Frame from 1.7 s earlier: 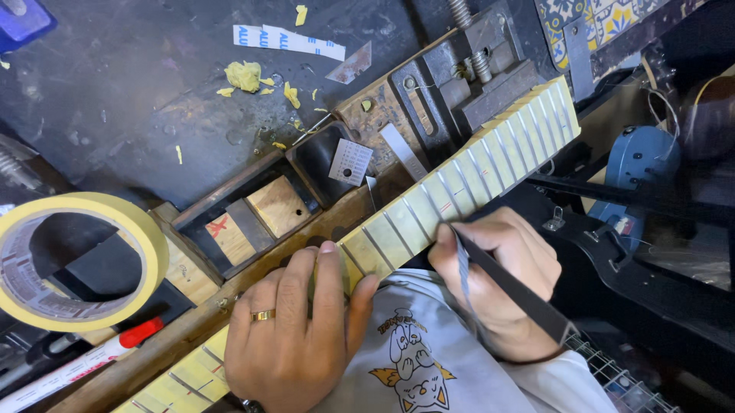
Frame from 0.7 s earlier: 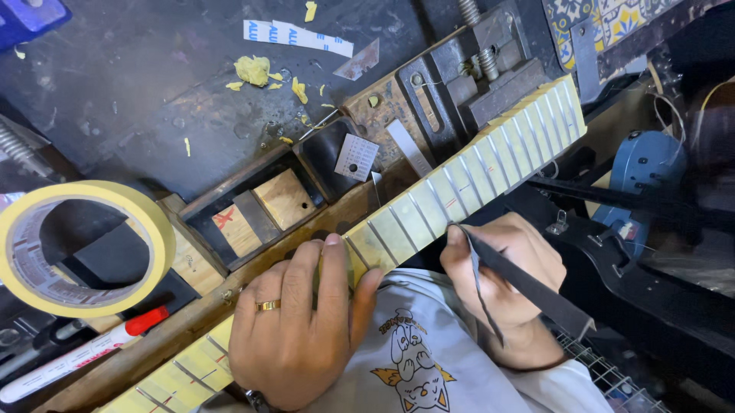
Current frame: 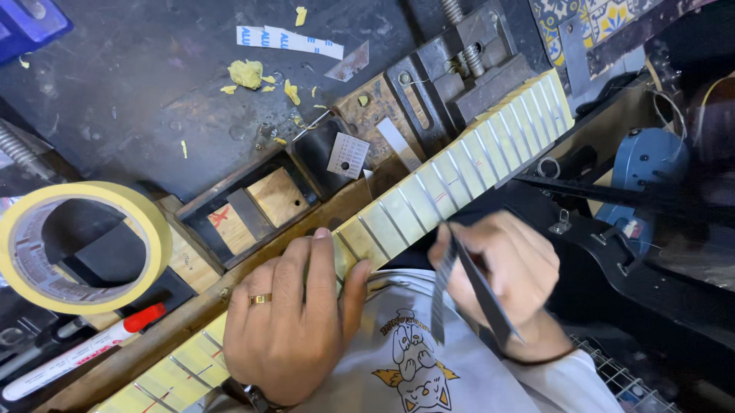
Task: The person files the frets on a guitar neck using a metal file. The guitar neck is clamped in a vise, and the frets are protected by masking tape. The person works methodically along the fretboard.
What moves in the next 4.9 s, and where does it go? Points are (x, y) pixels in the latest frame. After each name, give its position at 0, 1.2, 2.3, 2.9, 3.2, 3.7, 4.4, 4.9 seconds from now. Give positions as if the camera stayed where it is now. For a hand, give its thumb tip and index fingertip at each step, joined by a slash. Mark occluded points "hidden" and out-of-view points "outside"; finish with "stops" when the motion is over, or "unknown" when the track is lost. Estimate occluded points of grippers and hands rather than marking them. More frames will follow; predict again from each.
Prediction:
dark metal file with sandpaper strip: (482, 287) (517, 264) (478, 264) (501, 266) (570, 259) (542, 229) (526, 220) (528, 234)
right hand: (434, 233)/(454, 251) (441, 217)/(452, 233) (418, 208)/(439, 208) (436, 232)/(447, 234) (483, 231)/(490, 229) (458, 213)/(464, 221) (441, 205)/(451, 214) (442, 213)/(452, 217)

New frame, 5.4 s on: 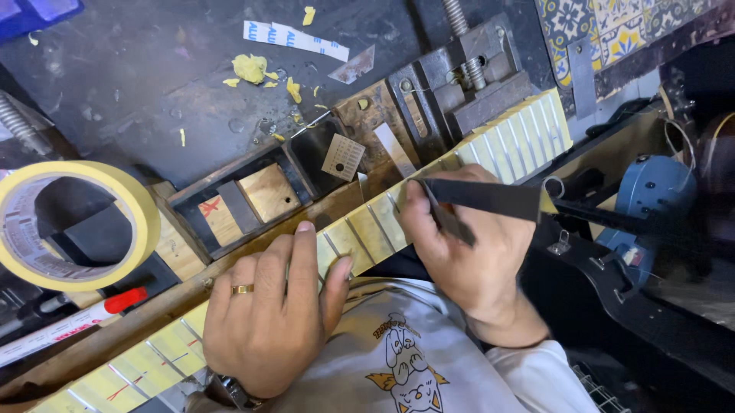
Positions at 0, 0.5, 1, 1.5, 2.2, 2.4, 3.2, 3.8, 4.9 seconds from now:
dark metal file with sandpaper strip: (482, 196) (504, 233) (506, 243) (530, 290) (508, 285) (509, 281) (453, 260) (419, 204) (546, 290)
right hand: (409, 182)/(422, 193) (422, 211)/(438, 213) (431, 219)/(444, 220) (456, 255)/(461, 258) (440, 235)/(447, 235) (442, 233)/(449, 234) (412, 219)/(429, 219) (411, 171)/(417, 188) (469, 268)/(478, 266)

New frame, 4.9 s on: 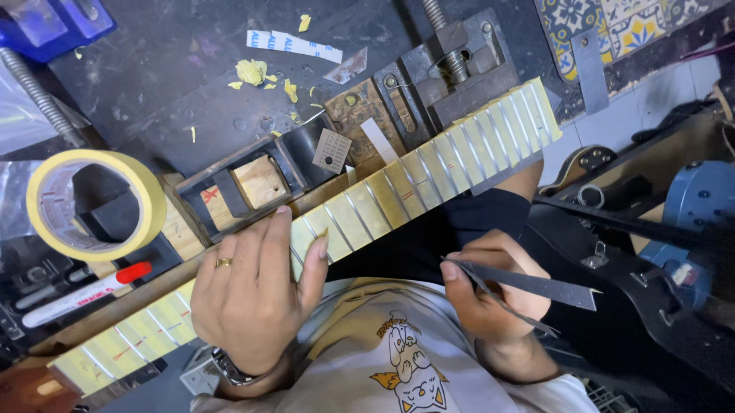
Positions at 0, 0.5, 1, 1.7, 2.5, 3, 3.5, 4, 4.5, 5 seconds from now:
dark metal file with sandpaper strip: (524, 283) (589, 294) (556, 262) (532, 276) (490, 264) (483, 272) (507, 263) (472, 261) (494, 295) (491, 317)
left hand: (322, 240)/(285, 210) (309, 231)/(286, 219) (307, 233)/(287, 219) (306, 235)/(283, 219) (308, 239)/(277, 224) (308, 235)/(279, 222) (308, 235)/(283, 220) (315, 235)/(286, 215) (315, 236)/(288, 218) (311, 320)/(314, 290)
right hand: (445, 260)/(456, 258) (509, 281)/(508, 283) (479, 258)/(480, 262) (454, 270)/(457, 268) (415, 263)/(421, 259) (411, 274)/(419, 267) (435, 263)/(442, 258) (398, 261)/(409, 254) (415, 263)/(423, 260) (413, 288)/(421, 285)

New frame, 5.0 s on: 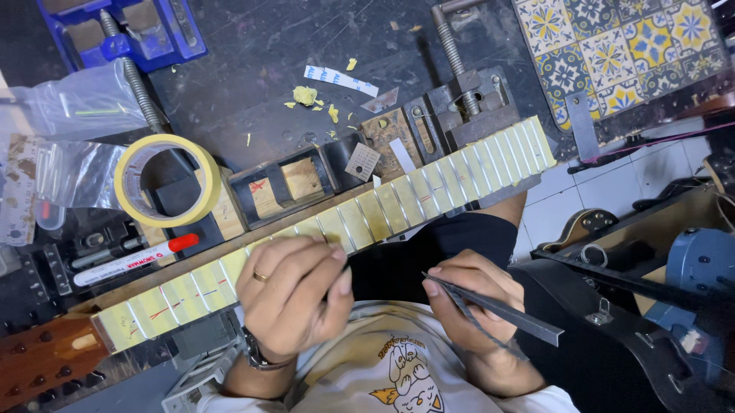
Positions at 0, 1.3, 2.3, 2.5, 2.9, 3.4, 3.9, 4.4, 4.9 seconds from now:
dark metal file with sandpaper strip: (494, 306) (472, 349) (443, 314) (453, 319) (462, 327) (469, 338) (511, 325) (502, 295) (501, 263)
left hand: (345, 274)/(346, 257) (433, 311)/(437, 285) (431, 289)/(430, 260) (443, 296)/(441, 269) (449, 305)/(447, 274) (446, 322)/(447, 278) (439, 301)/(447, 282) (426, 274)/(437, 262) (433, 277)/(439, 268)
right hand: (426, 278)/(433, 276) (425, 301)/(438, 282) (426, 292)/(435, 267) (435, 297)/(443, 270) (439, 309)/(449, 279) (457, 330)/(449, 296) (497, 337)/(462, 303) (466, 302)/(455, 269) (460, 274)/(449, 262)

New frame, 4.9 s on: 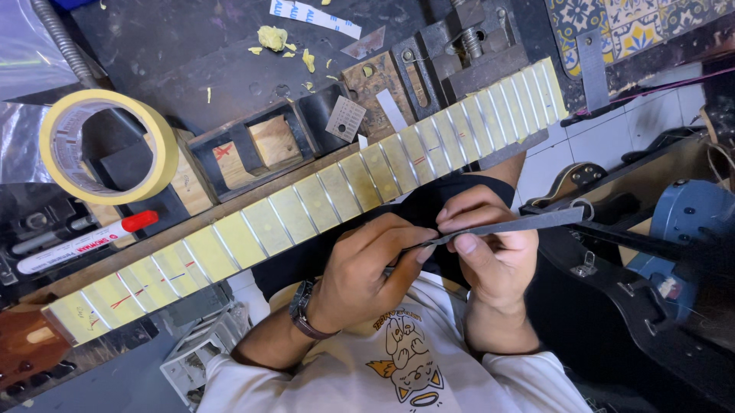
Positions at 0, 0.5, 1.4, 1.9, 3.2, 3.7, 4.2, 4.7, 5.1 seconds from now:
dark metal file with sandpaper strip: (505, 226) (484, 316) (445, 299) (509, 307) (496, 310) (527, 260) (503, 233) (481, 220) (485, 229)
left hand: (429, 244)/(436, 234) (422, 273)/(434, 258) (411, 292)/(425, 249) (429, 294)/(425, 275) (422, 306)/(413, 306) (338, 286)/(336, 252) (351, 204)/(320, 156) (340, 182)/(325, 148) (345, 193)/(325, 160)
right hand: (460, 239)/(447, 225) (434, 270)/(450, 266) (431, 251)/(432, 255) (452, 297)/(442, 276) (412, 326)/(427, 293) (447, 237)/(450, 233) (432, 200)/(438, 206) (413, 184)/(418, 191) (419, 194)/(425, 198)

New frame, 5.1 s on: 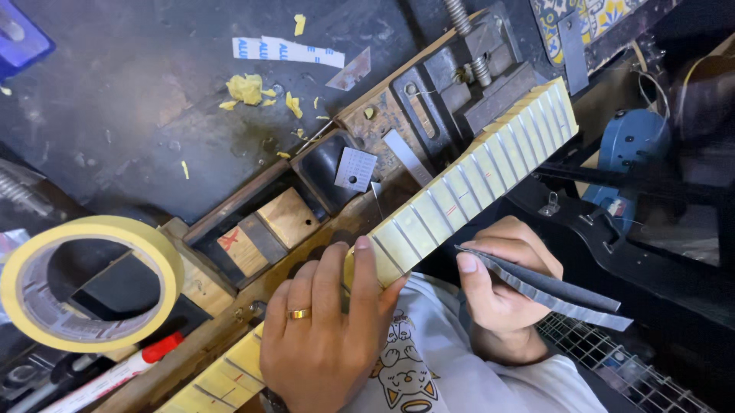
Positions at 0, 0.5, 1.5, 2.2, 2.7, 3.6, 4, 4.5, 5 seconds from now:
dark metal file with sandpaper strip: (540, 282) (519, 289) (529, 282) (527, 262) (554, 270) (526, 271) (481, 234) (512, 246) (524, 268)
right hand: (462, 251)/(464, 249) (444, 253)/(450, 255) (460, 243)/(462, 244) (452, 217)/(463, 235) (480, 240)/(490, 259) (444, 243)/(459, 257) (412, 200)/(434, 223) (430, 223)/(454, 248) (440, 235)/(455, 259)

